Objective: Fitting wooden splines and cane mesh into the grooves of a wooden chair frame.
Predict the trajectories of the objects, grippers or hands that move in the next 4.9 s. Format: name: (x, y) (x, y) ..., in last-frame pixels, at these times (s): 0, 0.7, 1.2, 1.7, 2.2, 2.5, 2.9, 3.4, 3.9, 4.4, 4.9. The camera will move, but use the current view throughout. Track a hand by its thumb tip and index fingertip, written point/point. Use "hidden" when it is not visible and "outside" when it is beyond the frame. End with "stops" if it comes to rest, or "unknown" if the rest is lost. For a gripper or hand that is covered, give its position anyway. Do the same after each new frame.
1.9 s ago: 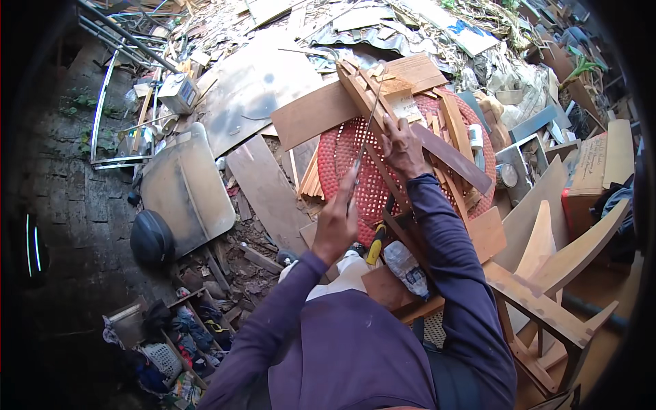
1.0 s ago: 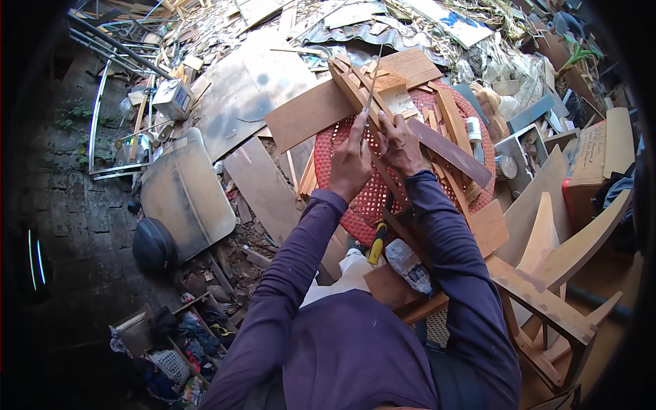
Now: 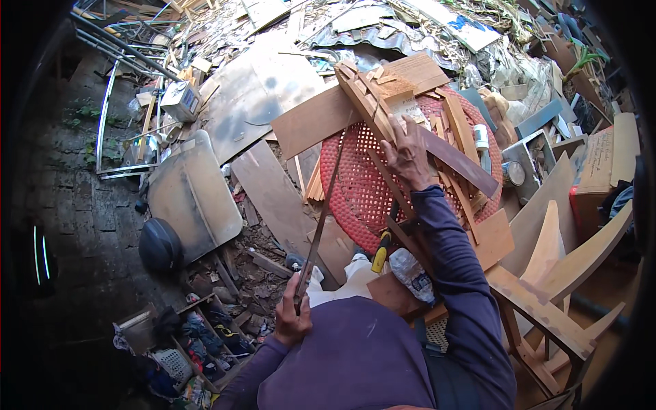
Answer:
hand saw with blue blade: (324, 213) (341, 156) (344, 165) stops
thin wooden strip with mitred end: (390, 117) (426, 134) (377, 254) (350, 313) (366, 343) (369, 355) (379, 366) (387, 374) (412, 351) (418, 327) (434, 334)
left hand: (306, 295)/(294, 270) (346, 214)/(345, 194) (319, 248)/(329, 228) (327, 291)/(345, 278) (357, 321)/(362, 322) (366, 335)/(370, 339) (380, 347)/(386, 345) (406, 345)/(404, 344) (399, 304)/(401, 299) (407, 227)/(409, 218) (448, 152)/(462, 136)
right hand: (387, 143)/(393, 118) (435, 170)/(439, 163) (389, 284)/(395, 275) (358, 339)/(365, 331) (369, 363)/(376, 356) (366, 367)/(373, 360) (378, 372)/(375, 365) (394, 370)/(385, 364) (409, 358)/(412, 350) (417, 337)/(421, 328) (431, 341)/(445, 329)

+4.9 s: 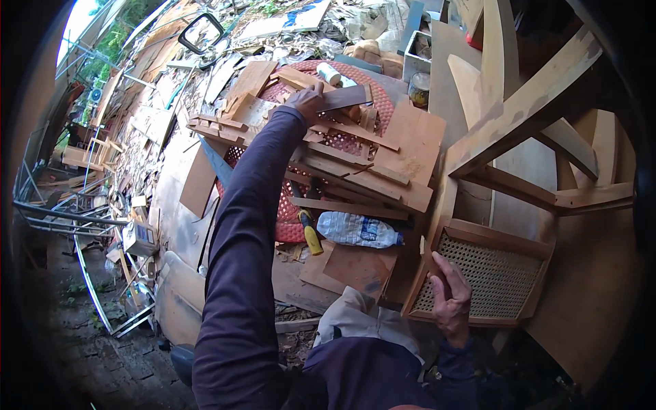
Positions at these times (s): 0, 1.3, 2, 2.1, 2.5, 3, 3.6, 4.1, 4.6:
thin wooden strip with mitred end: (430, 266) (316, 292) (316, 295) (322, 269) (330, 270) (333, 279) (325, 284) (337, 265) (340, 283)
long dark sanding block: (333, 99) (303, 304) (293, 285) (313, 301) (306, 299) (297, 292) (305, 290) (313, 309) (319, 292)
left hand: (317, 109)/(317, 87) (289, 304)/(292, 281) (291, 292)/(289, 273) (302, 303)/(298, 282) (304, 303)/(291, 280) (297, 298)/(283, 276) (304, 298)/(294, 274) (312, 318)/(300, 294) (319, 300)/(308, 277)
right hand: (436, 276)/(436, 251) (327, 302)/(309, 285) (328, 299)/(311, 281) (330, 280)/(314, 261) (343, 277)/(325, 257) (344, 284)/(327, 266) (336, 290)/(320, 273) (348, 274)/(332, 255) (351, 290)/(334, 271)

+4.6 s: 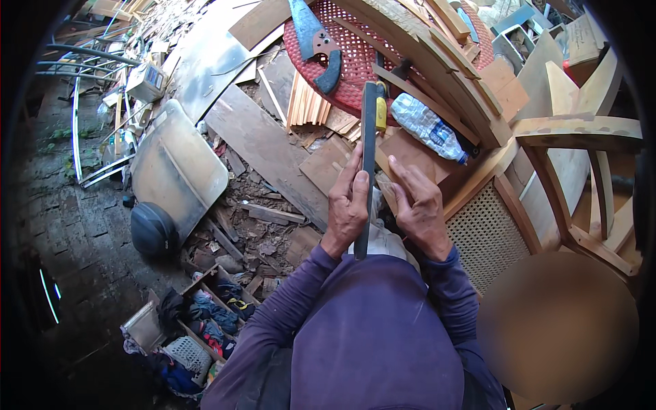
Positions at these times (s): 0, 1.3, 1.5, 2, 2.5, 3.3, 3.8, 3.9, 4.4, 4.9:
thin wooden strip with mitred end: (391, 170) (402, 175) (391, 184) (409, 185) (411, 185) (410, 189) (403, 198) (406, 196) (406, 211) (412, 207)
long dark sanding block: (366, 169) (376, 192) (370, 167) (360, 172) (384, 166) (363, 187) (381, 177) (375, 176) (362, 179) (363, 178)
left hand: (363, 178)/(358, 148) (370, 190)/(367, 157) (369, 177)/(365, 147) (353, 178)/(349, 144) (383, 201)/(386, 165) (357, 192)/(356, 163) (376, 181)/(375, 150) (368, 176)/(370, 148) (349, 176)/(365, 157) (355, 177)/(358, 151)
right hand: (396, 184)/(393, 153) (401, 190)/(398, 163) (398, 194)/(396, 168) (416, 199)/(413, 171) (415, 196)/(413, 171) (415, 204)/(415, 176) (408, 208)/(406, 183) (413, 206)/(405, 187) (417, 217)/(409, 214) (413, 215)/(418, 202)

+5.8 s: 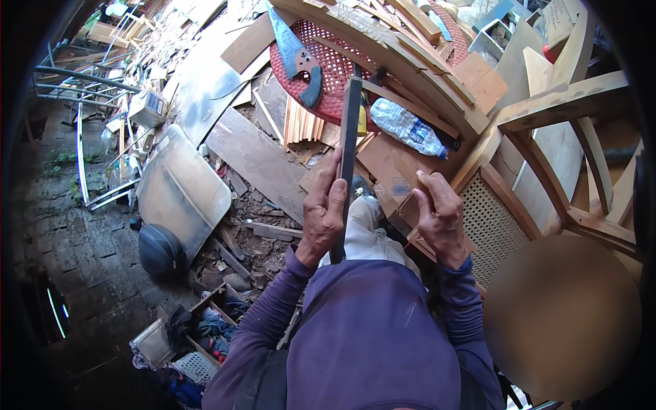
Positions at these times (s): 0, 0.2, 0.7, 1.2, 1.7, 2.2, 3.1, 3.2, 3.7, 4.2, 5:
thin wooden strip with mitred end: (422, 195) (423, 193) (412, 210) (438, 165) (499, 211) (506, 214) (468, 188) (461, 206) (468, 266) (464, 273) (462, 243)
long dark sanding block: (346, 169) (366, 172) (377, 179) (375, 169) (422, 10) (434, 34) stops
left hand: (338, 182)/(335, 152) (357, 178)/(357, 148) (369, 181)/(373, 156) (372, 173)/(372, 140) (410, 14)/(431, 5) (486, 174)/(502, 162) (436, 204)/(441, 194) (436, 217)/(441, 206) (449, 250)/(448, 223) (454, 221)/(457, 232) (451, 282)/(453, 274)
right hand: (417, 191)/(419, 175) (419, 194)/(421, 177) (411, 194)/(399, 190) (434, 167)/(437, 158) (490, 211)/(494, 196) (491, 217)/(491, 199) (499, 219)/(512, 206) (478, 221)/(489, 204) (466, 271)/(456, 265) (462, 278)/(453, 272) (463, 255)/(462, 241)

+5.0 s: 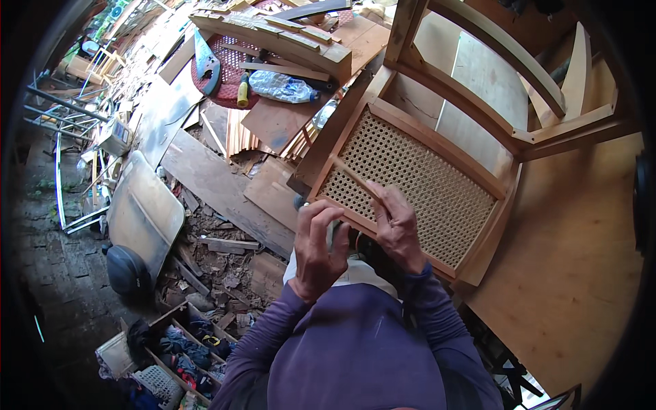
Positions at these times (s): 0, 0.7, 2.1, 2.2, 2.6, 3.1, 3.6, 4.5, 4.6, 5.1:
thin wooden strip with mitred end: (367, 188) (358, 178) (350, 137) (350, 138) (354, 135) (350, 143) (340, 159) (346, 144) (346, 141) (342, 136)
red pencil: hidden hidden hidden hidden hidden hidden hidden (296, 146) (302, 142) (311, 131)
left hand: (350, 227)/(342, 212) (346, 206)/(343, 194) (341, 167)/(348, 144) (342, 168)/(348, 144) (344, 168)/(349, 143) (340, 171)/(347, 146) (350, 219)/(359, 205) (345, 169)/(331, 155) (342, 163)/(331, 153) (338, 162)/(326, 156)
right hand: (372, 202)/(366, 186) (358, 191)/(351, 184) (398, 130)/(401, 120) (394, 128)/(397, 115) (383, 118)/(388, 114) (361, 126)/(371, 111) (354, 124)/(370, 108) (354, 119)/(371, 102) stops

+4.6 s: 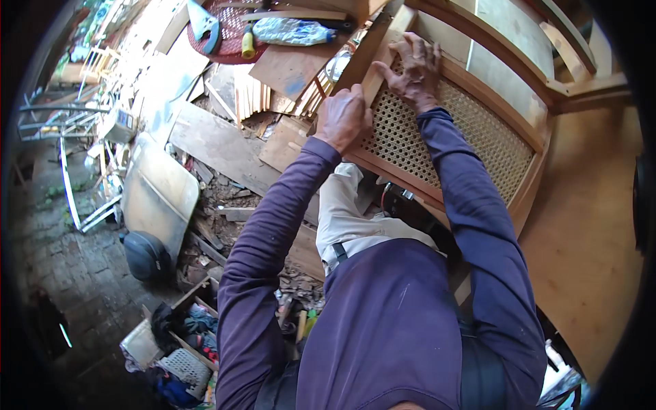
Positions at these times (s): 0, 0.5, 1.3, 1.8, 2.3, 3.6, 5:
thin wooden strip with mitred end: (370, 87) (365, 82) (374, 78) (375, 84) (372, 81) (369, 88) (387, 75)
red pencil: (321, 90) (331, 77) hidden hidden hidden (325, 87) hidden
left hand: (368, 110)/(355, 100) (364, 110)/(349, 104) (370, 109)/(374, 88) (373, 109)/(376, 90) (370, 103)/(375, 78) (358, 120)/(366, 86) (382, 116)/(383, 105)
right hand: (374, 62)/(393, 44) (375, 60)/(391, 43) (403, 57)/(402, 49) (405, 78)/(407, 67) (366, 160)/(365, 151) (365, 158)/(368, 153) (378, 161)/(378, 154)

